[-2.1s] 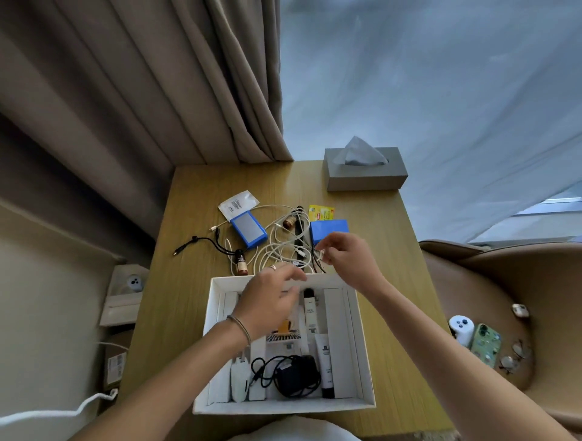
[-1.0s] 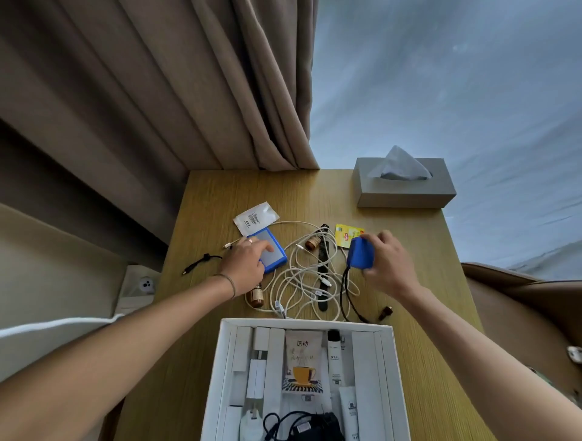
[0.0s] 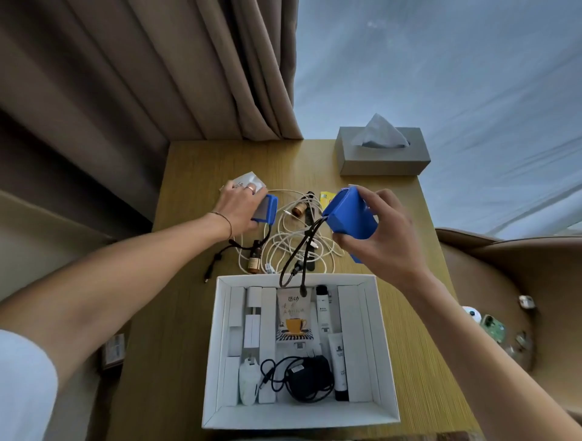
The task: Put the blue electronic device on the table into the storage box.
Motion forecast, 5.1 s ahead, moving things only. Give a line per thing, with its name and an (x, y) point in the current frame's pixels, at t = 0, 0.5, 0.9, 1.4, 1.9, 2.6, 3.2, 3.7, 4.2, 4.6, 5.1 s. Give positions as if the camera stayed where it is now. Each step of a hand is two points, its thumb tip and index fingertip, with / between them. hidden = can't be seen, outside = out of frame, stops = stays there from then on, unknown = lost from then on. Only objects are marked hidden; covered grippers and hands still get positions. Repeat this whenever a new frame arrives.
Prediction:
plain blue battery pack with black cable: (350, 216) (332, 266) (287, 315) (269, 307) (276, 306) (285, 304) stops
blue battery pack with grey label and black cable: (264, 208) (228, 171) (188, 221) (211, 267) (298, 299) (303, 348) (305, 344) (305, 353) (307, 372) stops
left hand: (257, 224)/(261, 195) (243, 203)/(216, 155) (213, 253)/(169, 198) (230, 305)/(201, 245) (328, 339)/(287, 290) (323, 370)/(305, 327) (301, 370)/(301, 340) (312, 369)/(310, 350) (317, 371)/(318, 356) (315, 366)/(306, 349) (307, 357)/(306, 343)
right hand: (336, 234)/(352, 188) (324, 297)/(321, 226) (289, 335)/(277, 286) (276, 319)/(274, 283) (327, 314)/(306, 342) (357, 337)/(346, 330) (359, 332)/(345, 334) (351, 309)/(341, 308) (357, 312)/(350, 314) (355, 312)/(346, 312) (342, 296)/(343, 286)

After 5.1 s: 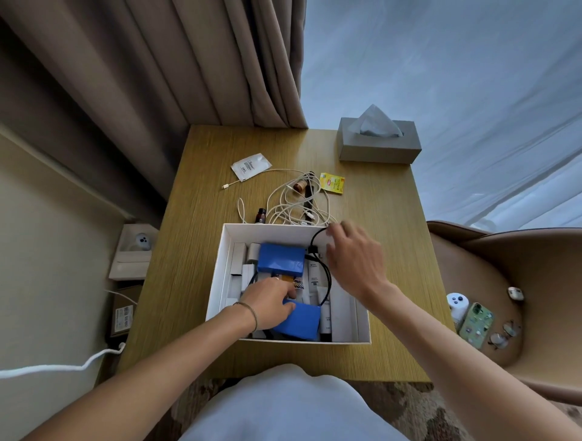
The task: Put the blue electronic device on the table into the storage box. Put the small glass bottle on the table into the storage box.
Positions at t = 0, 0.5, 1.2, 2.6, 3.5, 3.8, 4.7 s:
small amber glass bottle: (260, 216) (260, 216) hidden (260, 195) (254, 186) (260, 201) (269, 260)
small amber glass bottle: (301, 185) (301, 185) (301, 185) (298, 182) (298, 170) (309, 179) (298, 293)
left hand: (296, 299)/(297, 291) (291, 302)/(292, 293) (268, 214)/(273, 214) (265, 198)/(259, 199) (257, 179)/(257, 178) (267, 200)/(264, 191) (272, 269)/(271, 253)
right hand: (329, 243)/(330, 235) (336, 253)/(333, 261) (315, 207)/(320, 225) (307, 180)/(303, 179) (295, 162)/(301, 164) (303, 169)/(302, 169) (305, 295)/(300, 289)

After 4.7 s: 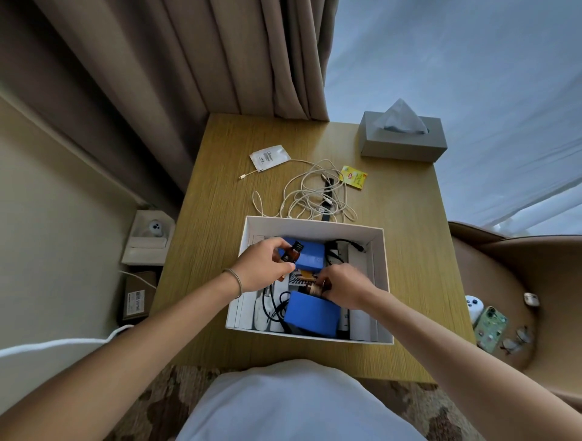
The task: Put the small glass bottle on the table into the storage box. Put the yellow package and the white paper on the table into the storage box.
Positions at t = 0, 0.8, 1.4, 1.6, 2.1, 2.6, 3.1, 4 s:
small amber glass bottle: (291, 255) (297, 282) (289, 283) stops
yellow packet: (353, 176) (353, 176) (353, 176) (351, 175) (345, 171) (343, 173) (348, 161) (327, 164)
white paper sachet: (269, 157) (269, 157) (269, 157) (269, 157) (269, 157) (269, 157) (269, 157) (278, 144)
left hand: (295, 263)/(293, 247) (287, 286)/(301, 270) (305, 184)/(309, 185) (295, 173)/(300, 172) (287, 176)/(294, 173) (276, 176)/(281, 175) (270, 167)/(277, 164) (275, 149)/(270, 144)
right hand: (324, 291)/(318, 284) (337, 270)/(327, 268) (350, 184)/(339, 186) (353, 166)/(340, 167) (346, 177)/(348, 155) (345, 177)/(349, 156) (345, 158)/(346, 158) (334, 145)/(324, 156)

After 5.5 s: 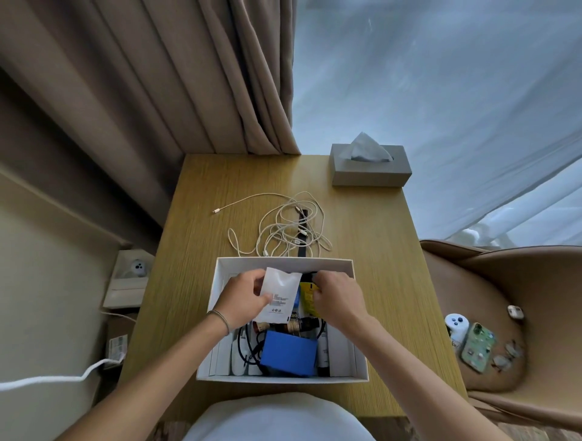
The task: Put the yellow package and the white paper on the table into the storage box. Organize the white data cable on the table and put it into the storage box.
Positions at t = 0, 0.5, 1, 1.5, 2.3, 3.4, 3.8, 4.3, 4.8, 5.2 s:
white paper sachet: (278, 296) (289, 300) stops
white data cable: (284, 229) (284, 229) (284, 229) (290, 222) (271, 156) (188, 188) (163, 181) (224, 224) (266, 278) (279, 299)
left hand: (272, 296)/(276, 280) (274, 269)/(276, 262) (299, 223)/(304, 224) (304, 210)/(303, 214) (276, 120)/(288, 128) (188, 153)/(187, 165) (156, 155)/(165, 176) (224, 213)/(221, 206) (257, 229)/(239, 227) (276, 282)/(271, 275)
right hand: (323, 289)/(321, 294) (325, 250)/(315, 251) (340, 219)/(331, 217) (352, 222)/(344, 220) (257, 185)/(260, 150) (234, 186)/(232, 195) (242, 171)/(249, 192) (247, 232)/(248, 254) (302, 301)/(296, 289) (315, 316)/(309, 313)

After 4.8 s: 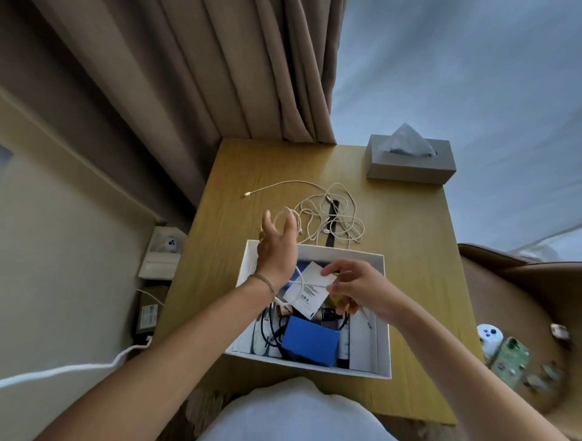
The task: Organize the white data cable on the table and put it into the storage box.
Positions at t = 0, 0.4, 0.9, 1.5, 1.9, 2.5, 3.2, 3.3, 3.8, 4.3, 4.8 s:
white data cable: (293, 264) (303, 286) (300, 303) (307, 301) stops
long white data cable: (327, 220) (327, 220) (327, 220) (327, 220) (314, 218) (313, 199) (259, 169) (253, 173) (190, 193) (263, 168) (196, 173)
left hand: (289, 214)/(271, 210) (304, 268)/(299, 261) (314, 267)/(298, 248) (290, 215)/(295, 220) (297, 212)/(297, 213) (312, 185)/(309, 199) (237, 153)/(251, 173) (245, 159)/(263, 161) (153, 142)/(173, 164) (279, 162)/(281, 168) (169, 151)/(164, 162)
right hand: (329, 290)/(323, 277) (339, 306)/(334, 303) (345, 269)/(336, 268) (332, 215)/(323, 215) (334, 216)/(323, 214) (325, 200)/(323, 181) (269, 177)/(267, 192) (256, 182)/(256, 197) (295, 197)/(298, 211) (266, 165)/(270, 182) (335, 200)/(337, 218)

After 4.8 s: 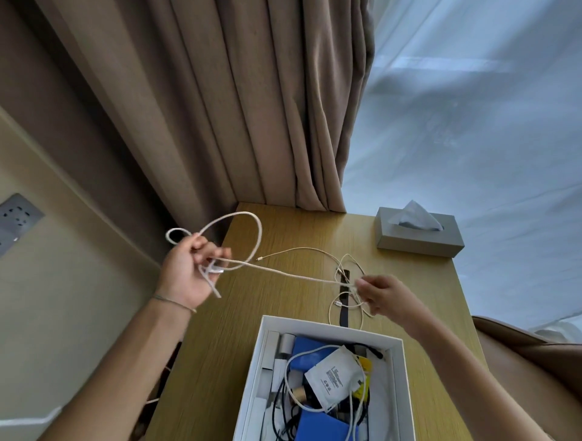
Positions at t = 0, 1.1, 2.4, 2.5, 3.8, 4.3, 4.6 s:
long white data cable: (223, 255) (240, 300) (291, 322) (288, 319) (307, 403) (308, 414) (307, 411)
left hand: (200, 234)/(196, 247) (252, 282)/(259, 299) (302, 295)/(314, 313) (293, 289)/(314, 302) (317, 365)/(310, 395) (311, 373)/(297, 368) (312, 342)/(309, 339)
right hand: (354, 284)/(355, 301) (364, 260)/(362, 276) (303, 299)/(302, 311) (291, 319)/(308, 339) (354, 368)/(356, 372) (352, 374)/(358, 382) (357, 349)/(351, 355)

